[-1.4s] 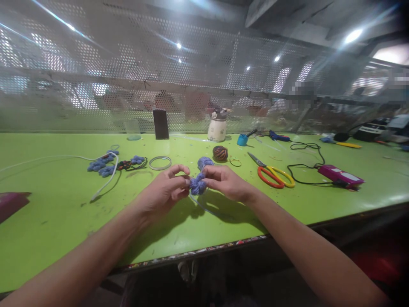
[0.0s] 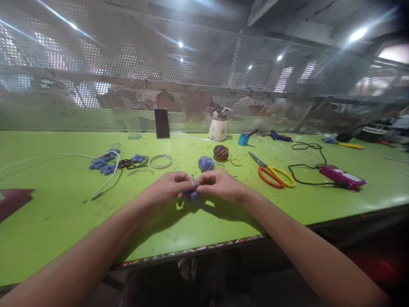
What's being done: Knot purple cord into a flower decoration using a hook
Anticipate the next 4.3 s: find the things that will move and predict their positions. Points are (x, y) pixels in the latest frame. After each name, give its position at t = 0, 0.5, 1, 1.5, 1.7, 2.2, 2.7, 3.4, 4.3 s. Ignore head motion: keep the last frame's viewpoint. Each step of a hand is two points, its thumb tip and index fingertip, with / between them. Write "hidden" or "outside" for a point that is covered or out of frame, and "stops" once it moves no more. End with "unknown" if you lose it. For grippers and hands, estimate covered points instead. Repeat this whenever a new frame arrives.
purple knotted cord flower: (192, 191) (193, 180) (196, 181) (197, 180) (198, 180) (198, 184) (197, 185) (198, 184) (195, 188)
left hand: (199, 183)/(194, 189) (192, 171)/(189, 174) (198, 176)/(189, 177) (198, 180)/(192, 181) (199, 183)/(193, 184) (199, 186)/(196, 187) (197, 178)/(193, 182) (195, 175)/(191, 178) (193, 168)/(191, 178)
right hand: (195, 192)/(198, 191) (200, 180)/(198, 179) (198, 182)/(201, 176) (200, 182)/(202, 178) (202, 182)/(200, 180) (200, 185)/(200, 181) (200, 184)/(199, 178) (201, 183)/(202, 177) (199, 186)/(196, 178)

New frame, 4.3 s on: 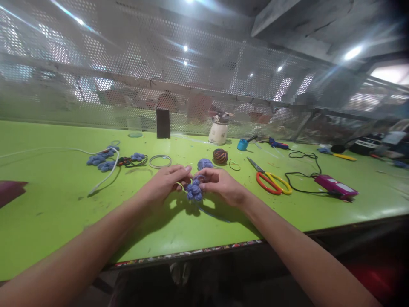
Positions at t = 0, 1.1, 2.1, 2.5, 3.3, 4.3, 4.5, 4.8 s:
purple knotted cord flower: (194, 190) (199, 188) (194, 189) (195, 189) (191, 184) (189, 180) (189, 180) (189, 183)
left hand: (194, 170)/(191, 180) (197, 183)/(195, 186) (188, 177)/(188, 181) (191, 171)/(192, 182) (195, 187)/(196, 186) (190, 183)/(193, 177) stops
right hand: (198, 188)/(196, 180) (199, 182)/(196, 171) (198, 185)/(201, 180) (197, 185)/(195, 178) (202, 173)/(198, 173) (198, 187)/(194, 184) (197, 187)/(196, 186) (194, 191)/(198, 192)

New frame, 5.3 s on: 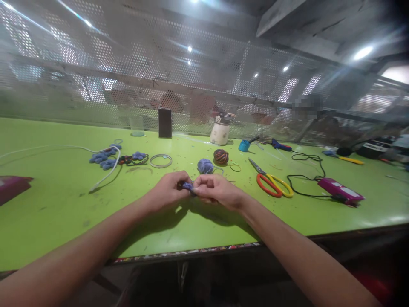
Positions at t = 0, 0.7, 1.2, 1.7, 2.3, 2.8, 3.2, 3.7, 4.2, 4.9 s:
right hand: (192, 191)/(197, 193) (194, 188)/(197, 190) (195, 186)/(200, 191) (197, 182)/(201, 186) (197, 179)/(201, 183) (193, 179)/(194, 175) (196, 178)/(198, 174) (193, 181)/(198, 183) (190, 186)/(196, 182) (195, 184)/(196, 182)

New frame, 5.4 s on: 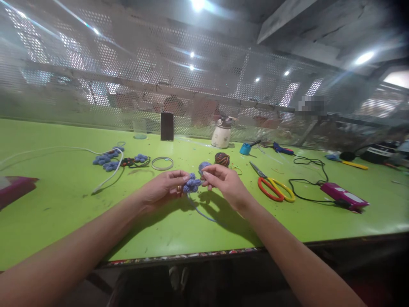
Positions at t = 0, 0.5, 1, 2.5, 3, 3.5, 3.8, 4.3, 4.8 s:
left hand: (192, 180)/(190, 180) (192, 175)/(196, 178) (193, 194)/(195, 182) (197, 184)/(192, 174) (189, 176)/(193, 178) (191, 181)/(191, 181) (191, 181)/(190, 180) (194, 181)/(194, 180) (192, 178)/(191, 174)
right hand: (201, 177)/(200, 175) (194, 181)/(196, 186) (194, 181)/(196, 186) (192, 186)/(194, 187) (193, 187)/(196, 190) (196, 190)/(199, 190) (196, 189)/(200, 189) (196, 187)/(198, 187) (196, 185)/(201, 188)

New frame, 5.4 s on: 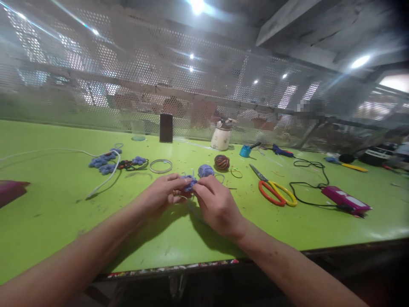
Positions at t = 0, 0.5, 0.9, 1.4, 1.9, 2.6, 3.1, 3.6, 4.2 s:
purple knotted cord flower: (189, 185) (189, 182) (189, 183) (191, 188) (193, 193) stops
left hand: (194, 181)/(190, 184) (191, 190)/(189, 178) (191, 190)/(191, 180) (191, 194)/(193, 189) (191, 197)/(192, 195) (192, 197)/(194, 194) (192, 195)/(192, 193) stops
right hand: (198, 193)/(190, 194) (200, 193)/(194, 191) (197, 190)/(197, 190) (204, 183)/(202, 181) (205, 181)/(205, 178) (200, 185)/(202, 186) (199, 185)/(203, 188) (201, 184)/(206, 192) (202, 183)/(203, 187)

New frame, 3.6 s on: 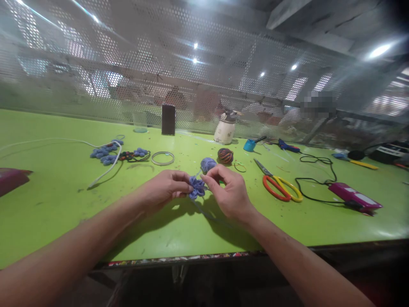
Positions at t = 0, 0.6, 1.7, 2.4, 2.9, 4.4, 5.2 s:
left hand: (196, 192)/(197, 188) (195, 190)/(193, 188) (196, 189)/(193, 188) (194, 184)/(188, 186) (192, 186)/(192, 184) (199, 202)/(199, 190) (198, 180)/(196, 181)
right hand: (204, 176)/(209, 185) (205, 176)/(206, 180) (200, 186)/(198, 191) (202, 185)/(201, 192) (200, 189)/(196, 192) (199, 183)/(205, 187) (200, 186)/(200, 182)

